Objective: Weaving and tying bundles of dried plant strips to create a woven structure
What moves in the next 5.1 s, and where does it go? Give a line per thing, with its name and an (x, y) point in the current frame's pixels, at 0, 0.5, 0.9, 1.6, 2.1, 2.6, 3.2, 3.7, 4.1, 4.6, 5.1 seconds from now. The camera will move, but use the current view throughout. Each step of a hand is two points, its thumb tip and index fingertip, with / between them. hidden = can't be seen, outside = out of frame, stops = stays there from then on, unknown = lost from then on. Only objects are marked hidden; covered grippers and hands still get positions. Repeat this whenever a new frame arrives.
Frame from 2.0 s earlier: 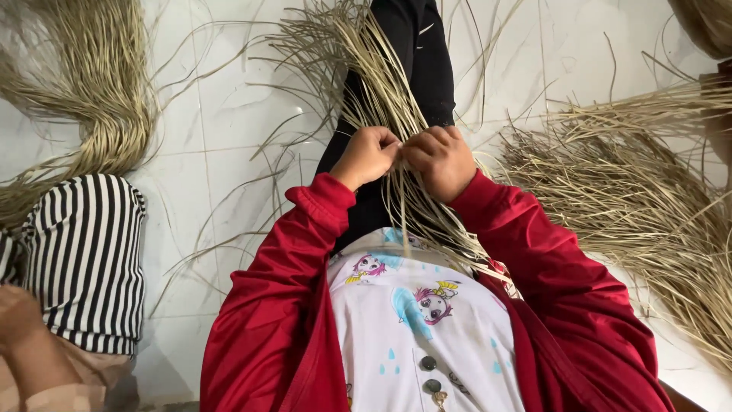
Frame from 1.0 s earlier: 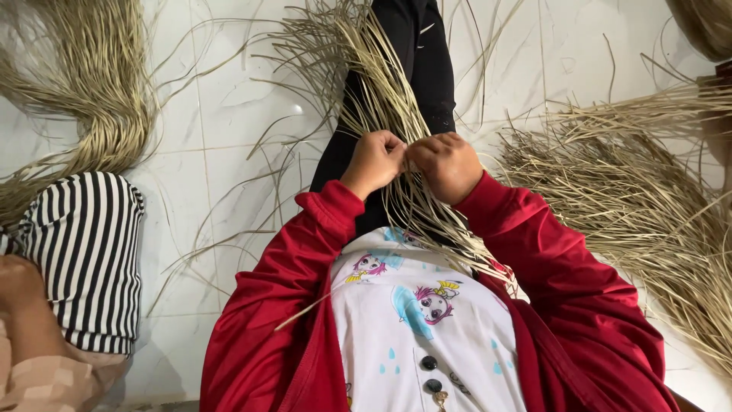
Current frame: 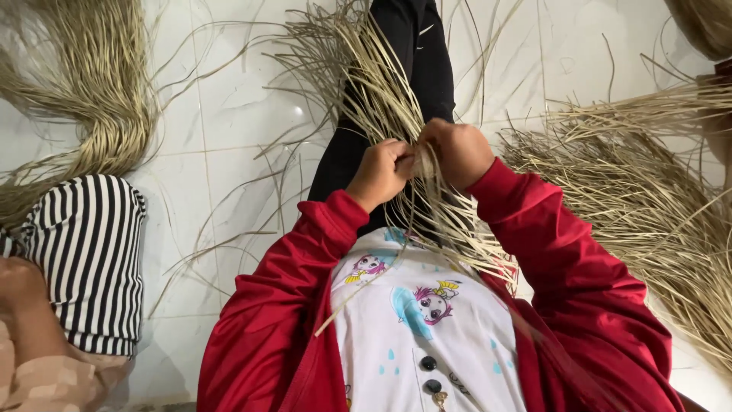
long pale dried strip: hidden hidden hidden hidden hidden hidden (549, 129) (429, 162) (430, 155) (406, 104) (253, 85)
left hand: (414, 160)/(418, 157) (414, 159)/(414, 159) (414, 160)/(420, 160) (416, 152)/(410, 158) (353, 97)/(343, 106) (351, 82)/(322, 67) (350, 111)/(337, 94) (427, 158)/(417, 174) (424, 158)/(429, 169) (345, 165)/(342, 159) (386, 112)/(384, 83)
right hand: (426, 148)/(424, 142) (433, 160)/(429, 152) (424, 145)/(427, 147) (392, 199)/(403, 174) (508, 279)/(518, 266) (513, 144)/(518, 144) (505, 130)/(505, 130) (425, 169)/(430, 162) (432, 144)/(430, 142) (479, 62)/(473, 63) (434, 116)/(426, 116)

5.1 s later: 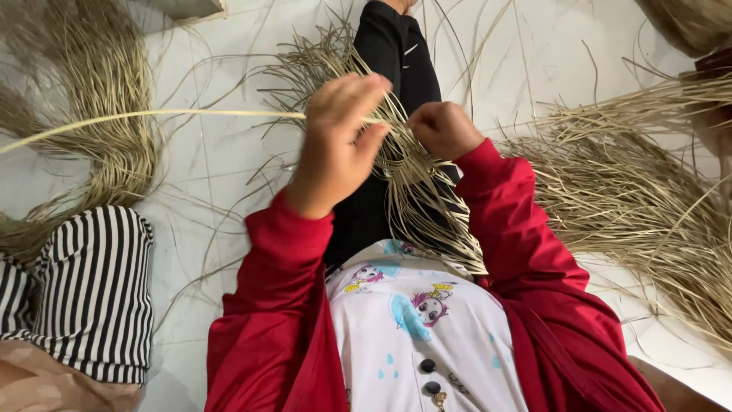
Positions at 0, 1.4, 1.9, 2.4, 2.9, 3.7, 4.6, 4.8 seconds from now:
long pale dried strip: (246, 113) (346, 78) (344, 143) (360, 135) (423, 137) (401, 154) (387, 105) (405, 154)
left hand: (370, 129)/(365, 103) (360, 104)/(373, 96) (219, 98)/(219, 91) (210, 88)/(211, 81) (430, 155)/(434, 155) (393, 165)/(393, 160) stops
right hand: (421, 129)/(414, 130) (402, 140)/(393, 142) (489, 197)/(491, 202) (559, 173)/(560, 178) (425, 131)/(419, 134) (407, 155)/(408, 155) (404, 169)/(410, 173) (407, 179)/(402, 171)

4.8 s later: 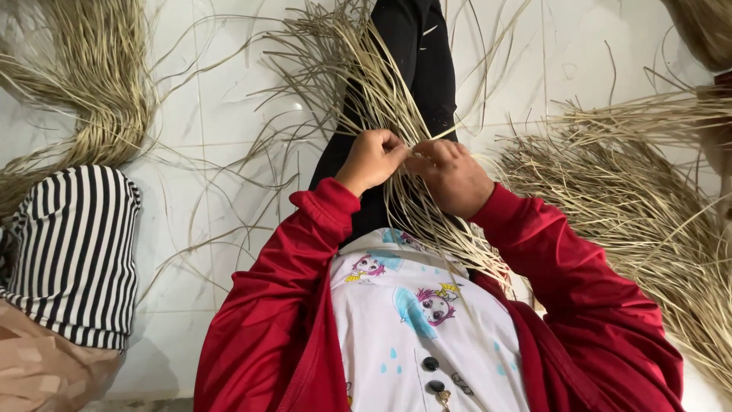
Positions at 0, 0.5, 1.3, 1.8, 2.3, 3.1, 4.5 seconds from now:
partly woven bundle of dried strips: (412, 160) (411, 162) (417, 163) (422, 164) (432, 152) (438, 152) (438, 152)
long pale dried strip: (417, 144) (405, 148) (455, 195) (457, 208) (470, 252) hidden hidden
left hand: (404, 150)/(404, 152) (400, 145)/(402, 151) (408, 150)/(412, 154) (413, 150)/(413, 153) (412, 125)/(396, 137) (374, 86)/(333, 42) (346, 122)/(328, 88)
right hand: (418, 170)/(414, 162) (405, 152)/(409, 157) (416, 146)/(428, 152) (426, 156)/(436, 154) (413, 230)/(422, 224) (525, 148)/(523, 147) (503, 181)/(500, 174)

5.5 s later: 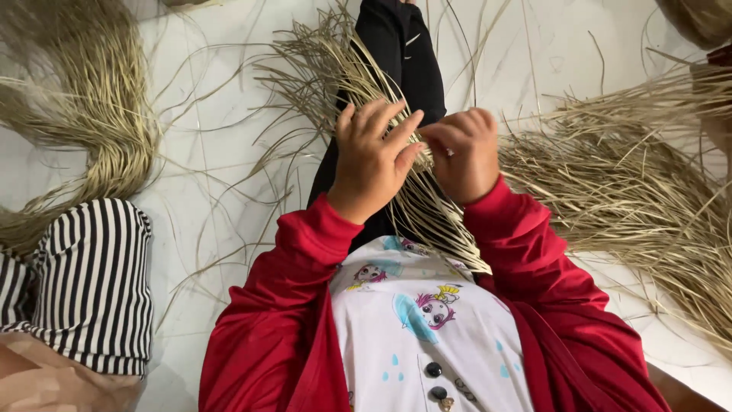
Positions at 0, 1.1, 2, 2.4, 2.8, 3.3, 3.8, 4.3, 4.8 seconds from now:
thin dried strip: (421, 135) (424, 139) (408, 135) (423, 121) (438, 108) (465, 86) (478, 52) hidden hidden
small bunch of loose strip scraps: (474, 57) (474, 57) (474, 57) (474, 57) (474, 57) (474, 57) (474, 57) (474, 71) (425, 131)
left hand: (420, 144)/(417, 121) (412, 164)/(392, 194) (406, 140)/(383, 161) unknown
right hand: (435, 134)/(427, 135) (449, 118)/(440, 117) (419, 133)/(419, 135) (545, 127)/(541, 122) (461, 104)/(459, 99) (461, 85)/(469, 39) (499, 63)/(492, 61) (457, 125)/(461, 128) (457, 166)/(468, 168)

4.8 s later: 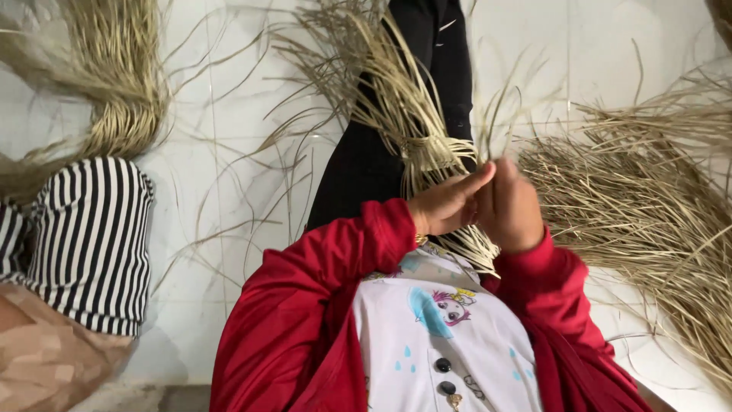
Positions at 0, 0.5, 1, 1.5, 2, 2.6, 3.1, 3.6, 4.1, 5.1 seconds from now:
small bunch of loose strip scraps: (492, 132) (198, 61) (239, 237) (260, 244) (259, 225) stops
long pale dried strip: hidden hidden hidden hidden hidden hidden (517, 198) (454, 172) (455, 138) (411, 123)
left hand: (490, 162)/(513, 188) (236, 59)/(214, 27) (247, 279)/(247, 282) (275, 271)/(261, 287) (254, 179)/(252, 187) (446, 177)/(449, 161) (367, 156)/(374, 151) (460, 173)/(455, 163) (410, 156)/(420, 142) (367, 130)/(341, 75)
right hand: (479, 170)/(489, 174) (556, 175)/(555, 169) (616, 196)/(611, 201) (532, 163)/(527, 160) (521, 171)/(519, 168) (531, 126)/(529, 126) (512, 193)/(508, 191) (459, 178)/(457, 175) (468, 147)/(465, 144) (467, 153)/(458, 150)

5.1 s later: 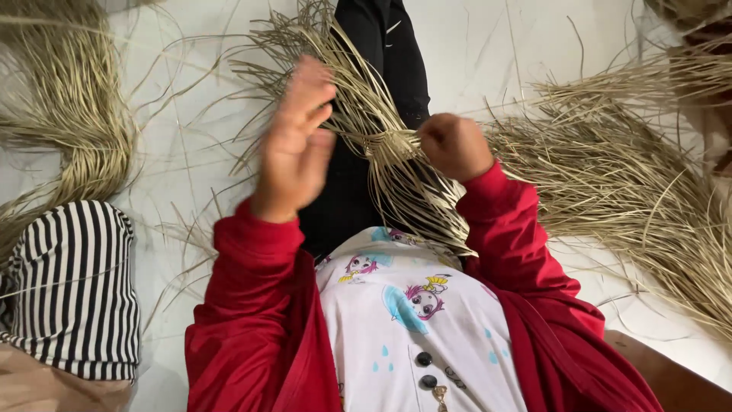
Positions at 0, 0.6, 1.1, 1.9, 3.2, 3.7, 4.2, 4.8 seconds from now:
long pale dried strip: (372, 114) (351, 110) (330, 102) (346, 129) (224, 114) (376, 139) (368, 77) (402, 214)
left hand: (320, 128)/(283, 75) (214, 118)/(239, 129) (359, 112)/(358, 97) (199, 82)/(197, 77) (378, 126)/(369, 139) (374, 147)/(371, 147) (371, 144)/(372, 143) (374, 146)/(376, 148)
right hand: (433, 137)/(423, 136) (481, 102)/(473, 104) (397, 123)/(394, 90) (487, 177)/(481, 174) (398, 127)/(397, 127) (384, 141)/(385, 138) (378, 141)/(381, 138) (392, 152)/(390, 145)

